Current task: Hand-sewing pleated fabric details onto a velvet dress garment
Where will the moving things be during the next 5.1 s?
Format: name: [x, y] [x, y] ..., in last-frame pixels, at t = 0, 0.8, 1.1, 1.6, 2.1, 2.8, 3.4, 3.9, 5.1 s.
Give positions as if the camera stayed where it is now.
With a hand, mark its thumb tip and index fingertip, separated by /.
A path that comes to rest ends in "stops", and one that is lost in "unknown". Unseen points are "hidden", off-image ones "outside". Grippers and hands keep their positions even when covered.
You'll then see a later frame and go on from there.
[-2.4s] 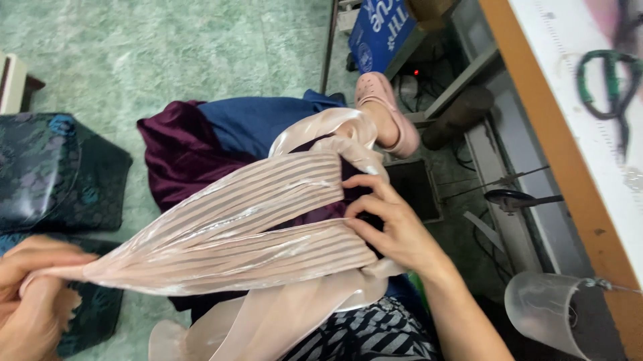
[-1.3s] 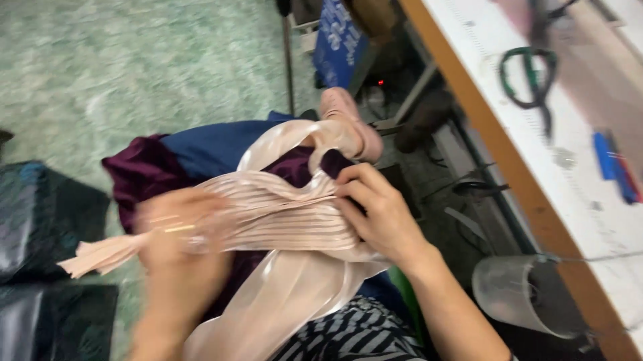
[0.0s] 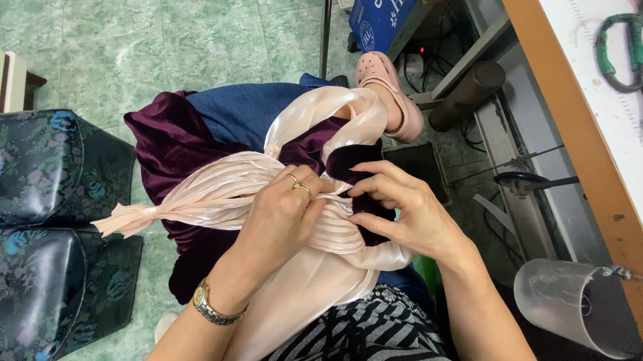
left hand: [325, 198]/[331, 195] [344, 207]/[346, 197] [343, 202]/[346, 199] [343, 203]/[344, 206] [347, 206]/[348, 202] [338, 212]/[343, 213] [345, 219]/[347, 215] [341, 213]/[346, 216] [339, 215]/[341, 219]
right hand: [353, 217]/[348, 193] [364, 208]/[366, 201] [366, 208]/[364, 200] [362, 221]/[364, 201] [368, 217]/[366, 207] [364, 219]/[362, 210] [358, 218]/[348, 207] [357, 216]/[349, 208] [358, 219]/[353, 214]

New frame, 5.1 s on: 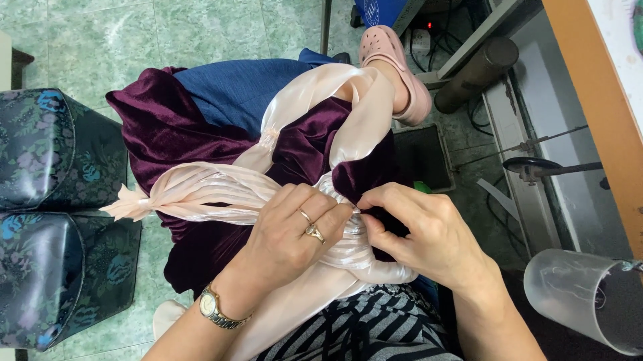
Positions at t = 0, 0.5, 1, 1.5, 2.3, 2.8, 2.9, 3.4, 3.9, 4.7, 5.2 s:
left hand: [343, 211]/[345, 215] [347, 213]/[348, 212] [350, 208]/[350, 209] [315, 203]/[304, 186] [274, 206]/[266, 198] [312, 198]/[309, 195] [323, 198]/[319, 196] [274, 171]/[277, 177] [245, 180]/[261, 183] [269, 211]/[263, 202] [263, 220]/[247, 228]
right hand: [364, 213]/[358, 208] [362, 211]/[350, 209] [360, 207]/[353, 211] [372, 202]/[367, 208] stops

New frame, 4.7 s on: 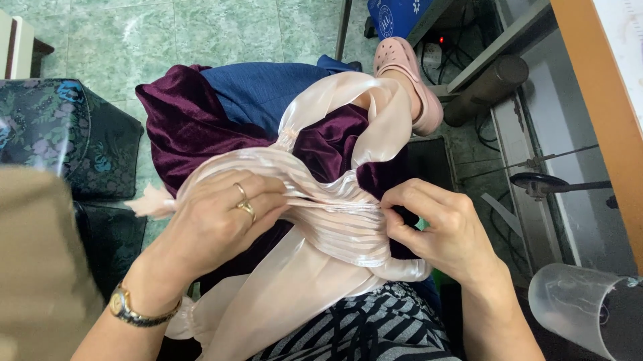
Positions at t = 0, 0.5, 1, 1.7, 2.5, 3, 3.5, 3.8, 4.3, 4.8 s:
left hand: [292, 206]/[286, 197] [287, 214]/[272, 220] [277, 210]/[291, 207] [261, 231]/[290, 208] [300, 220]/[295, 213] [299, 219]/[299, 206] [294, 219]/[295, 215] stops
right hand: [388, 205]/[386, 208] [387, 206]/[385, 209] [390, 206]/[388, 208] [392, 195]/[390, 196] [396, 194]/[395, 196] [396, 196]/[394, 199] [395, 197]/[391, 198] [395, 198]/[391, 200] [389, 201]/[388, 197] [390, 206]/[389, 195]

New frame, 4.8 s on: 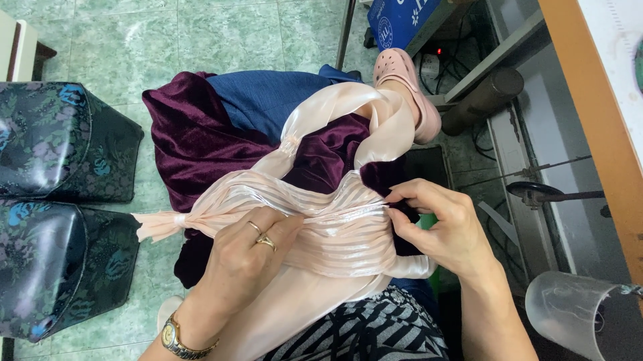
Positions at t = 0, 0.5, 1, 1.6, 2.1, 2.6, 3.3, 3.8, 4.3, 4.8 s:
purple velvet dress with pink pleats and sheer sleeves: [284, 198] [278, 201] [272, 204] [271, 205] [272, 207] stops
left hand: [295, 221]/[299, 218] [291, 223]/[293, 220] [287, 225]/[290, 224] [289, 226]/[290, 222] [247, 217]/[247, 208] [291, 203]/[286, 209] [196, 237]/[196, 216] [168, 221]/[171, 224] [178, 228]/[179, 229] [161, 221]/[162, 213]
right hand: [391, 211]/[389, 201] [334, 239]/[326, 223] [306, 231]/[295, 224] [305, 231]/[298, 225] [334, 216]/[331, 204] [342, 217]/[337, 205] [343, 217]/[337, 205] [348, 215]/[343, 207] [355, 208]/[352, 201] [363, 204]/[358, 200]

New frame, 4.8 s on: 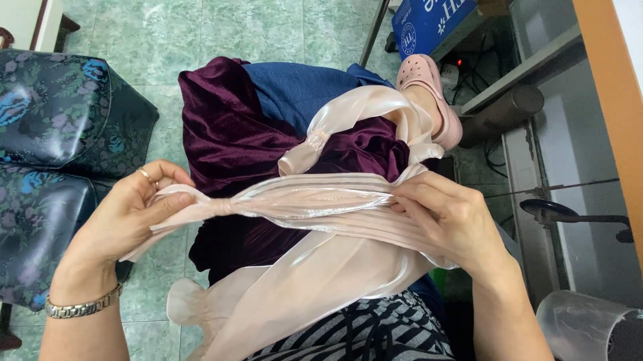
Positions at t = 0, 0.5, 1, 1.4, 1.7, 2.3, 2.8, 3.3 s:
left hand: [190, 197]/[191, 190] [197, 197]/[200, 205] [301, 191]/[302, 182] [333, 192]/[321, 194] [337, 183]/[331, 186] [335, 170]/[344, 179] [317, 187]/[321, 193] [333, 196]/[321, 193]

